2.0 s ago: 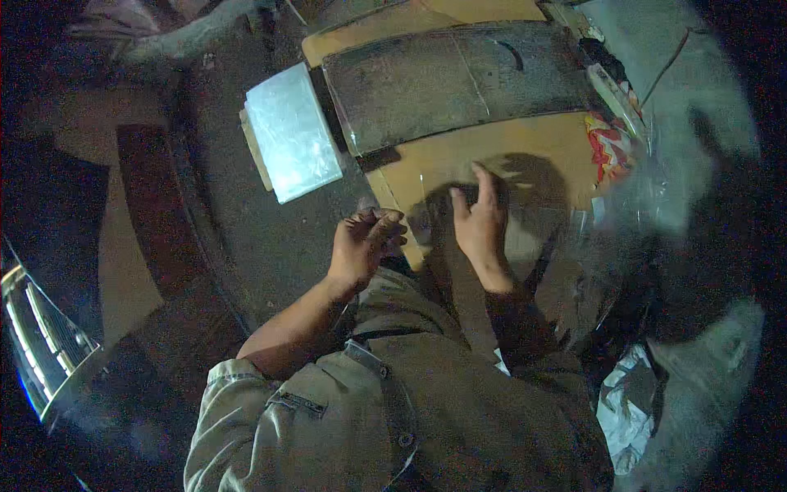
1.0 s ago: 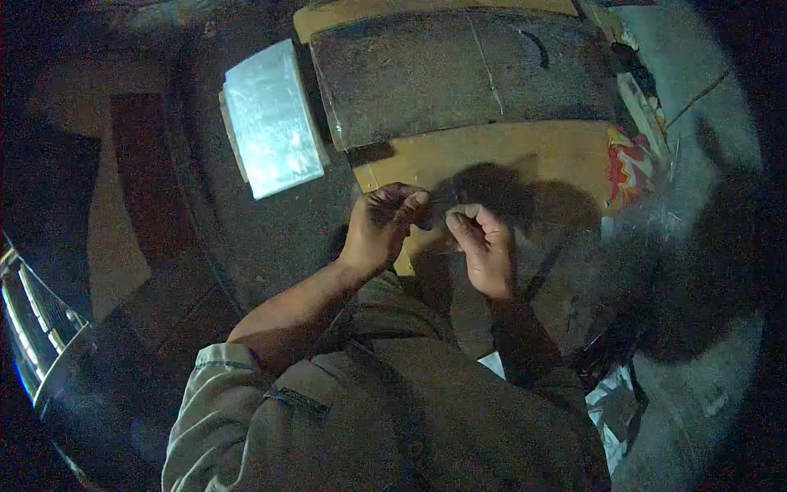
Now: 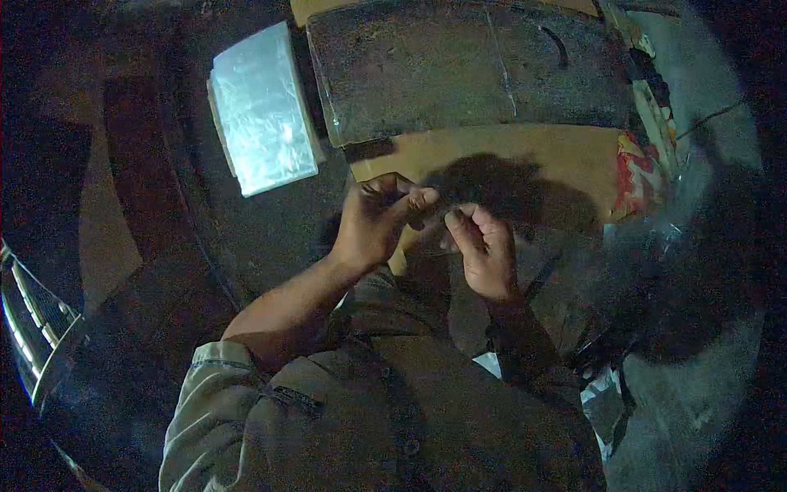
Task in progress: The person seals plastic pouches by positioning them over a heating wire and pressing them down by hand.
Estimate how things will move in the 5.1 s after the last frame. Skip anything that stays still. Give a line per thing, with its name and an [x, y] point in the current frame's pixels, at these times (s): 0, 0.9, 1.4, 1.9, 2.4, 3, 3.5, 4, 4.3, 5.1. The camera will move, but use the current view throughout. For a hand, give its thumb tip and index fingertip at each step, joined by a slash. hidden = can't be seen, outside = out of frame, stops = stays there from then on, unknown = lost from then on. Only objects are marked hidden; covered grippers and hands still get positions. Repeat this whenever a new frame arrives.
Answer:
small clear plastic strip: [443, 207] [429, 229] [424, 220] [402, 228] [422, 253] [446, 212] [470, 168] [442, 221] [439, 200] [450, 145]
left hand: [433, 195]/[425, 204] [420, 218]/[401, 229] [406, 214]/[392, 233] [395, 219]/[389, 232] [405, 259]/[402, 261] [432, 209]/[429, 202] [412, 205]/[396, 124] [440, 236]/[418, 182] [417, 196]/[416, 193] [468, 218]/[443, 149]
right hand: [447, 218]/[442, 215] [426, 237]/[428, 226] [437, 222]/[435, 227] [456, 207]/[455, 206] [465, 208]/[485, 181] [461, 232]/[463, 214] [476, 167]/[481, 161] [461, 215]/[458, 209] [450, 204]/[448, 203] [458, 160]/[460, 147]

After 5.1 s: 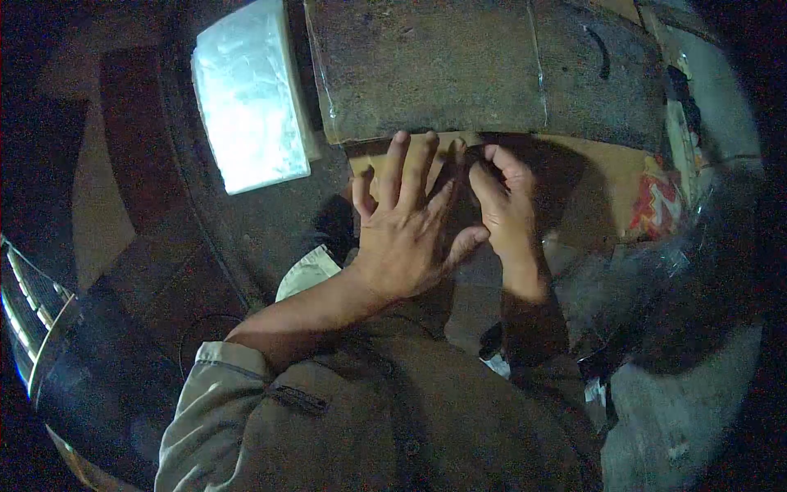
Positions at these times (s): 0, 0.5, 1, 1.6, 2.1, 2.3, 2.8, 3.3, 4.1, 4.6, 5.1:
small black cutting tool: [601, 49] [601, 49] [603, 49] [525, 95] [473, 121] [467, 120] [609, 45] [595, 16] [602, 30] stops
clear plastic pouch: [428, 64] [428, 64] [428, 64] [428, 64] [428, 64] [428, 64] [428, 64] [428, 64] [429, 59] [440, 123] [437, 269]
left hand: [478, 234]/[459, 153] [481, 224]/[456, 143] [482, 221]/[458, 142] [476, 223]/[454, 147] [476, 220]/[453, 145] [474, 224]/[451, 144] [480, 218]/[452, 135] [457, 245]/[444, 167] [382, 127]/[401, 154] [389, 236]/[405, 228] [303, 270]/[368, 246]
right hand: [475, 165]/[477, 150] [467, 157]/[467, 158] [599, 64]/[622, 68] [542, 110]/[546, 102] [492, 134]/[494, 120] [487, 131]/[489, 118] [608, 53]/[614, 50] [601, 24]/[603, 24] [525, 184]/[532, 181] [500, 185]/[485, 171] [477, 319]/[479, 309]

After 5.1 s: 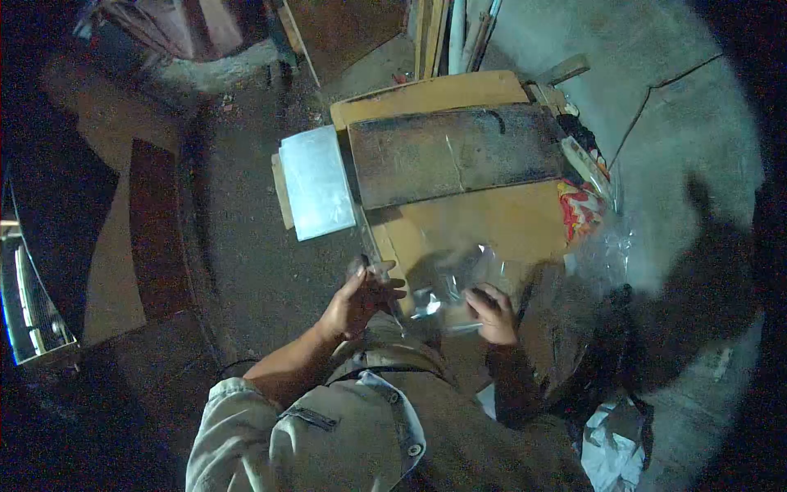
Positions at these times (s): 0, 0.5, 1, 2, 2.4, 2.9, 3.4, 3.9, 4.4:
clear plastic pouch: [437, 273] [513, 250] [613, 249] [603, 261] stops
clear plastic pouch: hidden hidden [521, 298] [521, 298] [513, 289] [511, 287] [511, 343] [493, 352] [460, 344]
left hand: [360, 266]/[393, 264] [415, 279]/[429, 275] [421, 284]/[431, 280] [398, 330]/[408, 301] [398, 326]/[408, 302] [399, 326]/[415, 305] [462, 334]/[483, 291] [478, 343]/[484, 336] [448, 314]/[447, 317]
right hand: [470, 293]/[469, 291] [543, 305]/[540, 308] [616, 315]/[611, 311] [542, 312]/[555, 295] [484, 304]/[494, 289] [494, 281]/[499, 282] [532, 344]/[517, 338] [481, 358]/[469, 355] [476, 336]/[465, 326]

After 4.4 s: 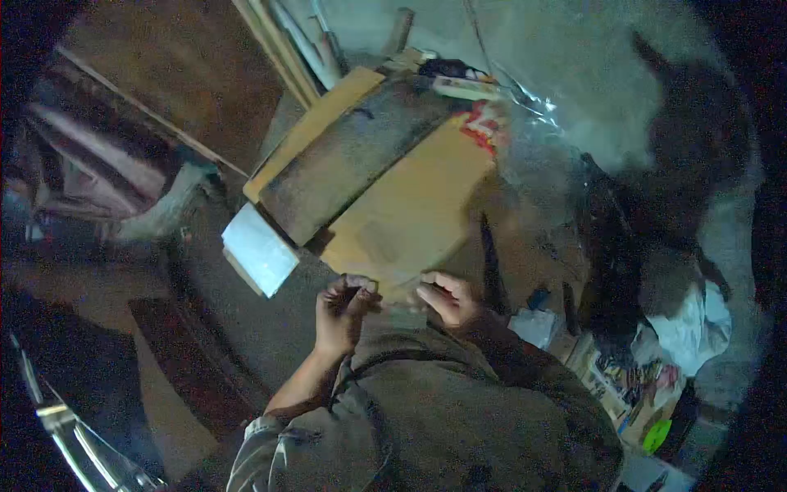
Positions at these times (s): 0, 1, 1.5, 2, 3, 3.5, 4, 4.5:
clear plastic pouch: [397, 303] [278, 324] [280, 334] [253, 327] [261, 354] [294, 333] [319, 258] [374, 262]
left hand: [368, 284]/[373, 287] [300, 317]/[293, 328] [257, 314]/[268, 336] [228, 313]/[239, 337] [212, 341]/[231, 353] [215, 315]/[232, 333] [266, 295]/[283, 280] [321, 293]/[332, 292]
right hand: [421, 290]/[409, 288] [317, 345]/[310, 304] [307, 328]/[307, 321] [313, 317]/[315, 302] [323, 335]/[328, 307] [360, 315]/[374, 263] [398, 285]/[398, 286] [427, 277]/[426, 268]

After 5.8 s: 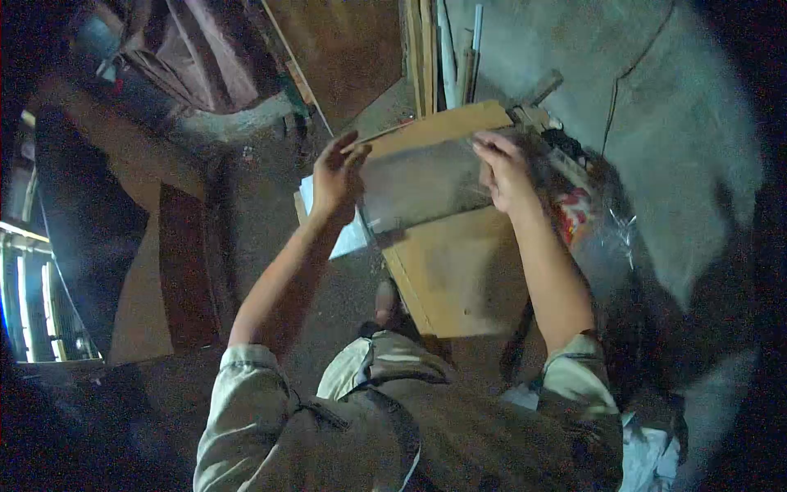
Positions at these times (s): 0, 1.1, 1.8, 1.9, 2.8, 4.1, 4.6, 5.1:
left hand: [364, 149]/[357, 137] [381, 207]/[366, 172] [399, 199]/[382, 158] [391, 189]/[380, 158] [403, 223]/[396, 190] [407, 238]/[397, 201] [408, 244]/[397, 202] [409, 246]/[395, 201]
right hand: [477, 143]/[475, 133] [454, 182]/[459, 163] [431, 182]/[431, 158] [429, 190]/[428, 167] [423, 203]/[424, 175] [442, 208]/[436, 188] [407, 143]/[421, 131] [402, 143]/[406, 141]

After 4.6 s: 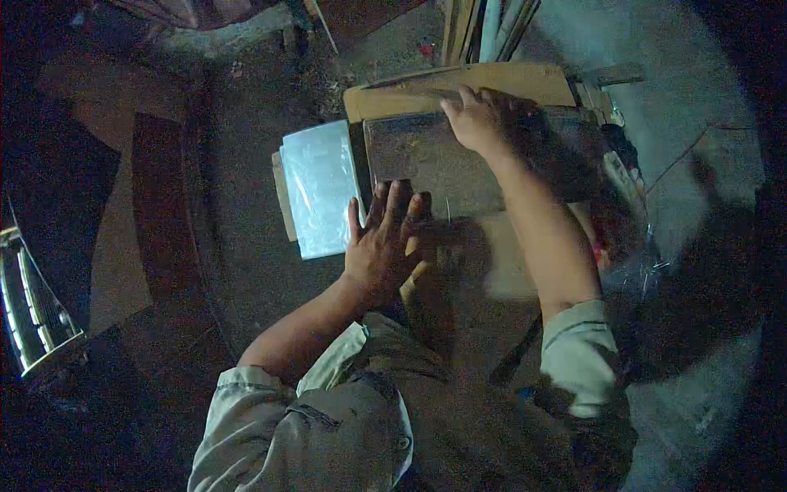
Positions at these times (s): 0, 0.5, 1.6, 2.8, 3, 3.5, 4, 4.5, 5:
small clear plastic strip: hidden hidden hidden hidden hidden hidden [467, 265] [477, 275] [469, 308]
left hand: [423, 252]/[419, 195] [425, 255]/[416, 193] [404, 217]/[408, 194] [417, 248]/[419, 218] [413, 257]/[417, 223] [411, 274]/[408, 240] [408, 323]/[416, 297] [423, 328]/[421, 299] [462, 315]/[462, 297]
right hand: [442, 101]/[463, 86] [436, 101]/[440, 97] [481, 186]/[479, 180] [477, 216]/[469, 208] [486, 224]/[474, 212] [501, 234]/[504, 215] [463, 278]/[480, 267] [478, 278]/[485, 275] [466, 320]/[483, 299]

